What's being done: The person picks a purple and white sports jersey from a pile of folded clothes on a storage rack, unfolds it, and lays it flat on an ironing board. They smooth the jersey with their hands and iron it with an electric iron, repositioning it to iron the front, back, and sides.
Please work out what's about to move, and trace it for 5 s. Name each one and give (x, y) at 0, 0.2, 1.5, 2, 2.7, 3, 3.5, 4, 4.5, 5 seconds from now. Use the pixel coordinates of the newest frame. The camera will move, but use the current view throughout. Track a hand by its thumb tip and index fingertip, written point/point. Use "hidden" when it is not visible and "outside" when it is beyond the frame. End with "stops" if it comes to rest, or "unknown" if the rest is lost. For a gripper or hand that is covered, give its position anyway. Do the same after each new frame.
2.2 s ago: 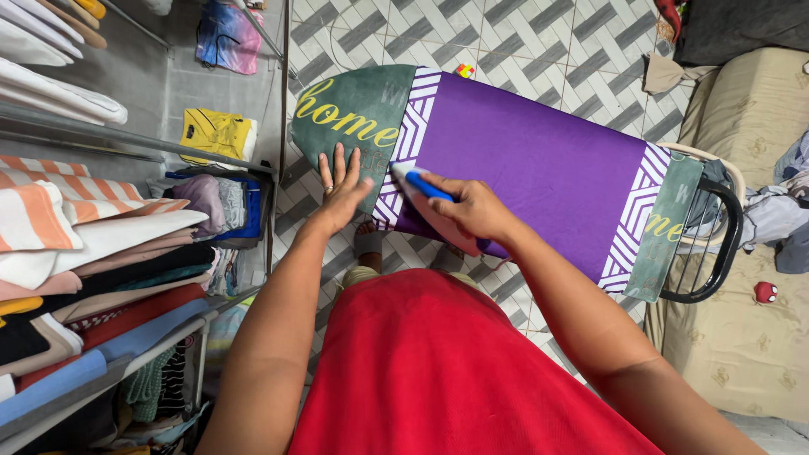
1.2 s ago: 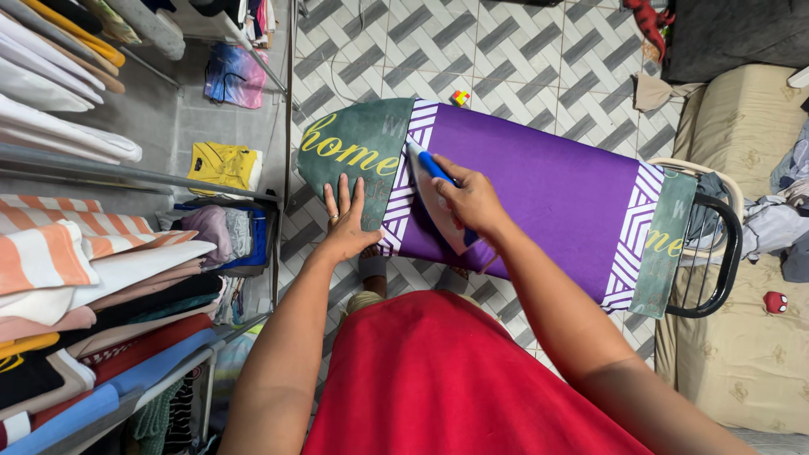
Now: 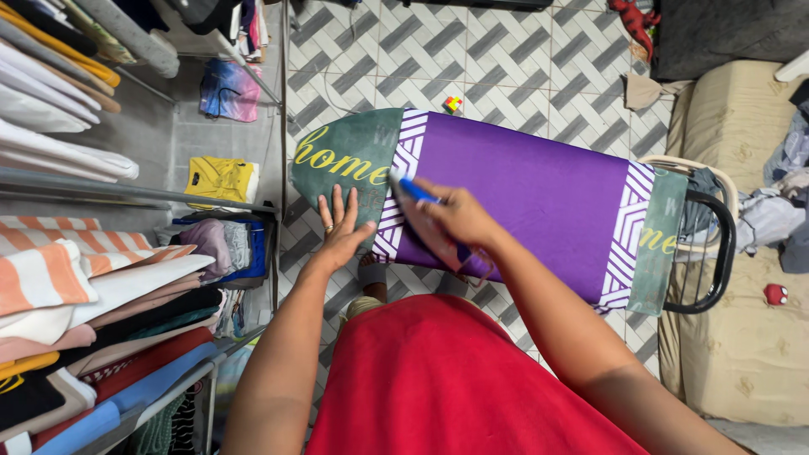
blue and white electric iron: (430, 221) (421, 250) (482, 259) (477, 260) (581, 199) (557, 249) (550, 276) (571, 234) (591, 246) (624, 267)
left hand: (373, 227)/(353, 190) (363, 215)/(351, 189) (383, 246)/(349, 192) (386, 249)/(355, 193) (450, 255)/(437, 216) (474, 242)/(466, 212) (490, 234)/(487, 207) (528, 255)/(538, 221) (530, 259)/(536, 216) (539, 248)/(548, 204)
right hand: (419, 205)/(411, 181) (421, 248)/(412, 218) (477, 272)/(475, 250) (471, 269)/(473, 247) (586, 189)/(582, 175) (569, 251)/(555, 233) (567, 282)/(562, 264) (602, 208)/(616, 198) (626, 228)/(635, 223) (666, 255)/(672, 243)

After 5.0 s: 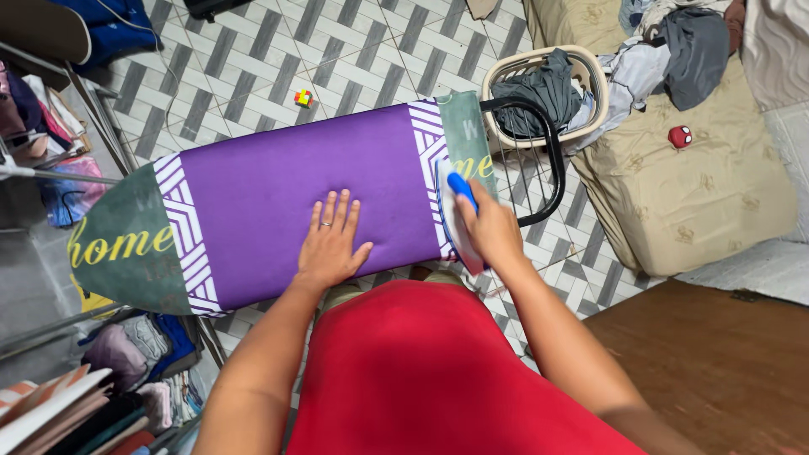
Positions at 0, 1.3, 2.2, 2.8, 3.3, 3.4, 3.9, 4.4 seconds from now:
blue and white electric iron: (461, 215) (516, 161) (526, 151) (526, 151) (526, 151) (526, 151) (526, 151) (511, 139)
purple and white sports jersey: (307, 205) (307, 205) (314, 188) (306, 179) (303, 173) stops
left hand: (369, 245)/(354, 201) (408, 204)/(390, 172) (262, 232)/(221, 209) (249, 202)/(207, 179) (261, 245)/(214, 226) (267, 243)/(223, 220) (370, 234)/(362, 193) (460, 228)/(456, 188)
right hand: (460, 198)/(468, 180) (506, 143)/(514, 117) (420, 192)/(437, 158) (407, 159)/(425, 125) (422, 199)/(452, 171) (418, 201)/(444, 169) (438, 222)/(457, 190) (512, 128)/(533, 93)

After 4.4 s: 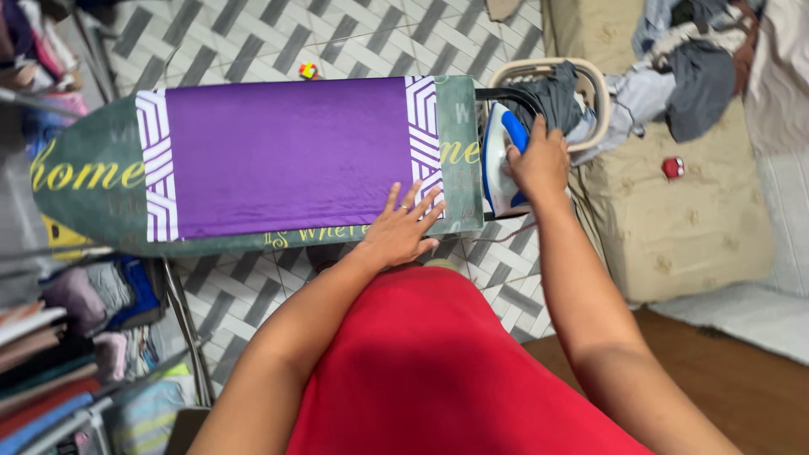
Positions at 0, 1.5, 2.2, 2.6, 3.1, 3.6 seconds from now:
blue and white electric iron: (509, 161) (405, 208) (376, 212) (358, 197) (347, 180) (315, 189)
left hand: (437, 241)/(442, 199) (305, 225)/(270, 201) (296, 225)/(261, 201) (233, 212)/(189, 194) (225, 213)/(181, 199) (188, 214)/(153, 202)
right hand: (512, 149)/(541, 118) (382, 215)/(398, 195) (350, 211)/(371, 200) (339, 175)/(351, 181) (321, 182)/(337, 165) (284, 190)/(302, 174)

